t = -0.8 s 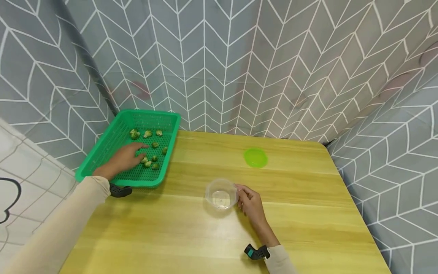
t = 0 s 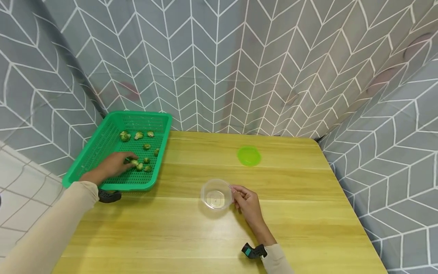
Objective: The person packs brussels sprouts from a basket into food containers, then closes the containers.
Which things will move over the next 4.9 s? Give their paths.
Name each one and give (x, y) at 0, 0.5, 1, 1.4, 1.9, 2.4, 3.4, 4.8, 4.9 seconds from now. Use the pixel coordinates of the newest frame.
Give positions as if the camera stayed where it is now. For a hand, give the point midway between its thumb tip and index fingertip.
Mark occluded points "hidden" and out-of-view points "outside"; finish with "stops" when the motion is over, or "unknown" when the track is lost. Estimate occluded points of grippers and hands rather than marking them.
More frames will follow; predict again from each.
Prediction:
large green brussels sprout: (134, 162) (134, 156) (156, 152) (177, 159) (192, 172) (203, 177) (223, 189) (225, 199) (224, 198)
left hand: (133, 163) (133, 156) (153, 154) (174, 161) (191, 174) (202, 180) (222, 193) stops

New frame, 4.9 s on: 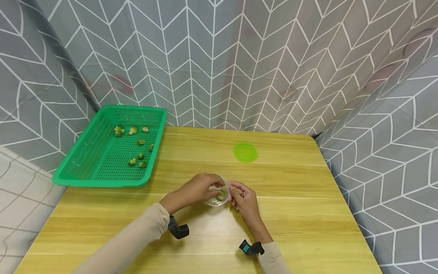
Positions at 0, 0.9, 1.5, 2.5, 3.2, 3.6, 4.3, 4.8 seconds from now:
pale-stemmed brussels sprout: (133, 161) (133, 161) (133, 161) (133, 161) (133, 160) (132, 156) (142, 152) (162, 155)
left hand: (221, 191) (173, 155) (137, 147) (131, 161) (132, 161) (131, 157) (140, 151) (160, 156)

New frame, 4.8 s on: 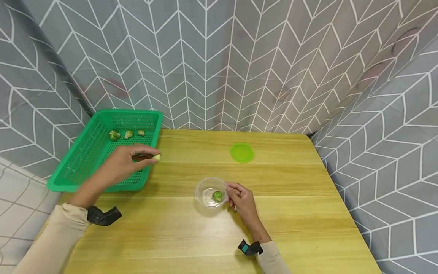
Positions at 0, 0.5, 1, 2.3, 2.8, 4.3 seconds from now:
pale-stemmed brussels sprout: (157, 158) (178, 170) (198, 182) hidden hidden (207, 199)
left hand: (155, 158) (178, 171) (197, 183) (219, 203) (220, 204) (208, 186)

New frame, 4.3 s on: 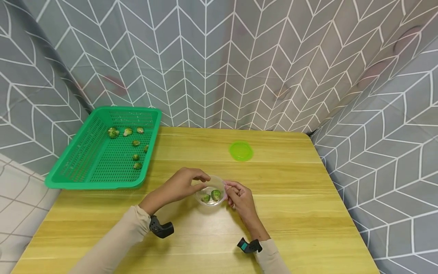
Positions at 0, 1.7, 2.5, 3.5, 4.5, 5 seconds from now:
left hand: (206, 185) (149, 145) (136, 144) (134, 155) (133, 154) (132, 151)

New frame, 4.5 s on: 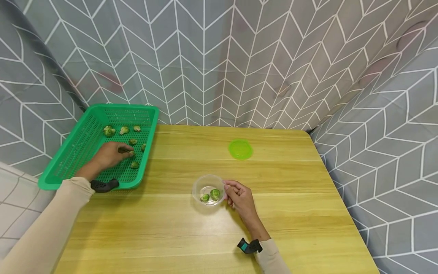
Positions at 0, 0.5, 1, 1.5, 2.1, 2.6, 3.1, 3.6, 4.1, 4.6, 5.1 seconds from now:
small green brussels sprout: (131, 154) (130, 151) (131, 150) (139, 151) (157, 157) (174, 167) (190, 176) (200, 185) (209, 191) (214, 197) (215, 200)
left hand: (129, 153) (129, 150) (129, 150) (135, 150) (154, 156) (172, 168) (188, 178) (199, 187) (209, 194) (213, 200) (213, 204)

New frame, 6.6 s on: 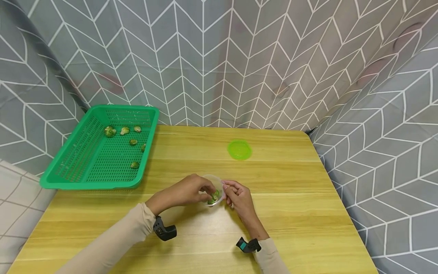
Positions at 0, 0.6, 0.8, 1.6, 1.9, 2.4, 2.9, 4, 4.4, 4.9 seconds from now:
left hand: (212, 199) (207, 189) (204, 184) (189, 168) (180, 160) (160, 149) (142, 144) (134, 155) (134, 160) (133, 163)

